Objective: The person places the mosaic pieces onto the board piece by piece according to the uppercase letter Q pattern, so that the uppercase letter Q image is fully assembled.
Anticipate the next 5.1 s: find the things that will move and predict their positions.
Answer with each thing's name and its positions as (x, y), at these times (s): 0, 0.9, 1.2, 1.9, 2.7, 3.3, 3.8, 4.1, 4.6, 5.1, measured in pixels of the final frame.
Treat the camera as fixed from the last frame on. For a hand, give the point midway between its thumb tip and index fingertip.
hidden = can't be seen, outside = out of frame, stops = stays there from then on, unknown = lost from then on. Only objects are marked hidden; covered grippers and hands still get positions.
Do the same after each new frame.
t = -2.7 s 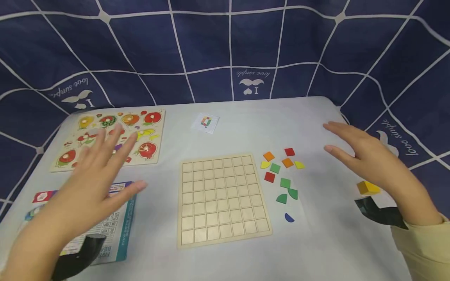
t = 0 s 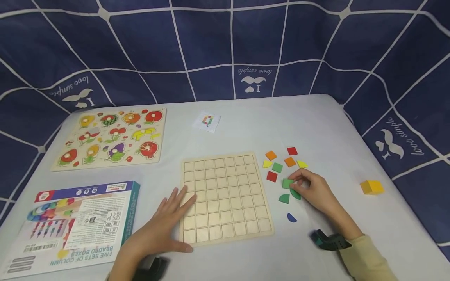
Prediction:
green square tile: (288, 183) (278, 176) (242, 183) (236, 189) stops
green square tile: (277, 167) (277, 167) (277, 167) (277, 167) (277, 167) (277, 167) (277, 168) (277, 167) (251, 161) (234, 173)
right hand: (290, 186) (281, 177) (243, 182) (236, 189) (272, 168) (278, 169) (279, 169) (281, 167) (253, 159) (234, 172)

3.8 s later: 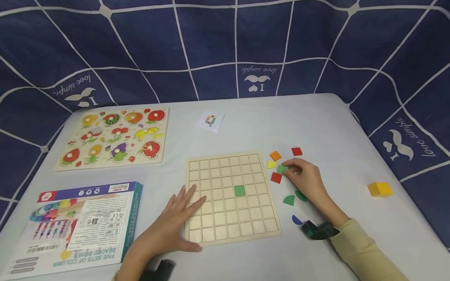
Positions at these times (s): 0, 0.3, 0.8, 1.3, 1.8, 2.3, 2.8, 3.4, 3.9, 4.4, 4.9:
green square tile: (282, 169) (282, 168) (255, 162) (237, 174) (237, 179) stops
green quarter-circle tile: (289, 200) (289, 200) (289, 200) (289, 200) (289, 200) (289, 200) (289, 200) (289, 197) (290, 193) (272, 175) (243, 178)
right hand: (283, 170) (286, 168) (257, 160) (238, 173) (237, 176) (252, 169) (299, 186) (290, 202) (291, 197) (273, 177) (244, 179)

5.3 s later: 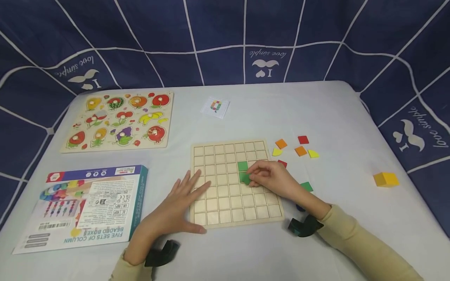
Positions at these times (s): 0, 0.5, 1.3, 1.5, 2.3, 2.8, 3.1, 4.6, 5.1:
green quarter-circle tile: (307, 187) (307, 187) (307, 187) (307, 187) (307, 187) (305, 185) (307, 186) (223, 189) (223, 189)
right hand: (247, 179) (248, 182) (245, 188) (246, 188) (305, 178) (307, 190) (308, 191) (222, 190) (221, 189)

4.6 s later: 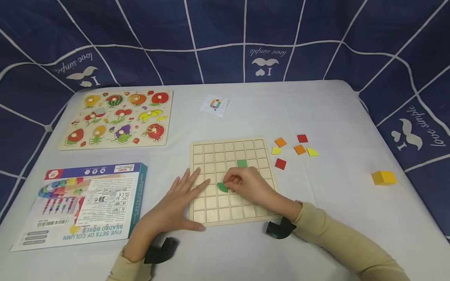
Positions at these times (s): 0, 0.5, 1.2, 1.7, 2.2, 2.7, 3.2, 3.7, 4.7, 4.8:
red square tile: (281, 164) (281, 164) (281, 164) (281, 164) (280, 165) (264, 167) (234, 182) (234, 187) stops
right hand: (221, 188) (221, 188) (258, 167) (284, 165) (282, 166) (266, 167) (235, 183) (234, 186) (309, 133) (308, 134)

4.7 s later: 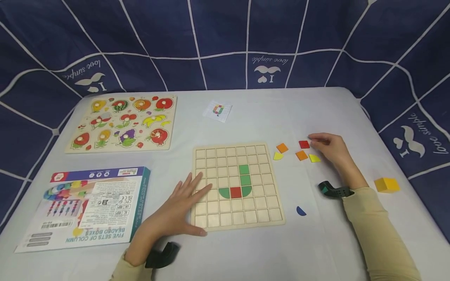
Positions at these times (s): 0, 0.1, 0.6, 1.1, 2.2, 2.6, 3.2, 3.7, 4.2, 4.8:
red square tile: (304, 144) (304, 144) (304, 144) (298, 138) (232, 161) stops
orange square tile: (302, 155) (302, 155) (302, 155) (302, 155) (302, 155) (302, 155) (302, 155) (303, 155) (294, 147) (231, 168)
right hand: (310, 139) (309, 140) (307, 143) (301, 135) (232, 159) (239, 153) (303, 150) (304, 157) (296, 146) (233, 166)

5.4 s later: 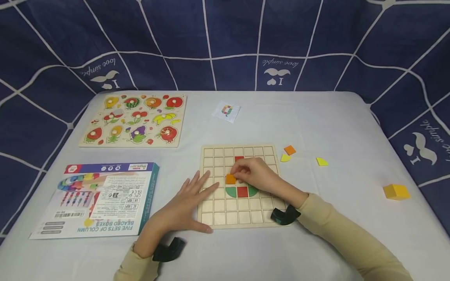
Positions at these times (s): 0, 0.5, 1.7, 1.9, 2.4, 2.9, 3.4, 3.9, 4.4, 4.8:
orange square tile: (290, 150) (290, 150) (291, 150) (291, 150) (260, 146) (230, 165) (230, 170) stops
right hand: (230, 177) (230, 178) (292, 150) (293, 149) (263, 144) (231, 164) (229, 168) (262, 150) (286, 158) (287, 159)

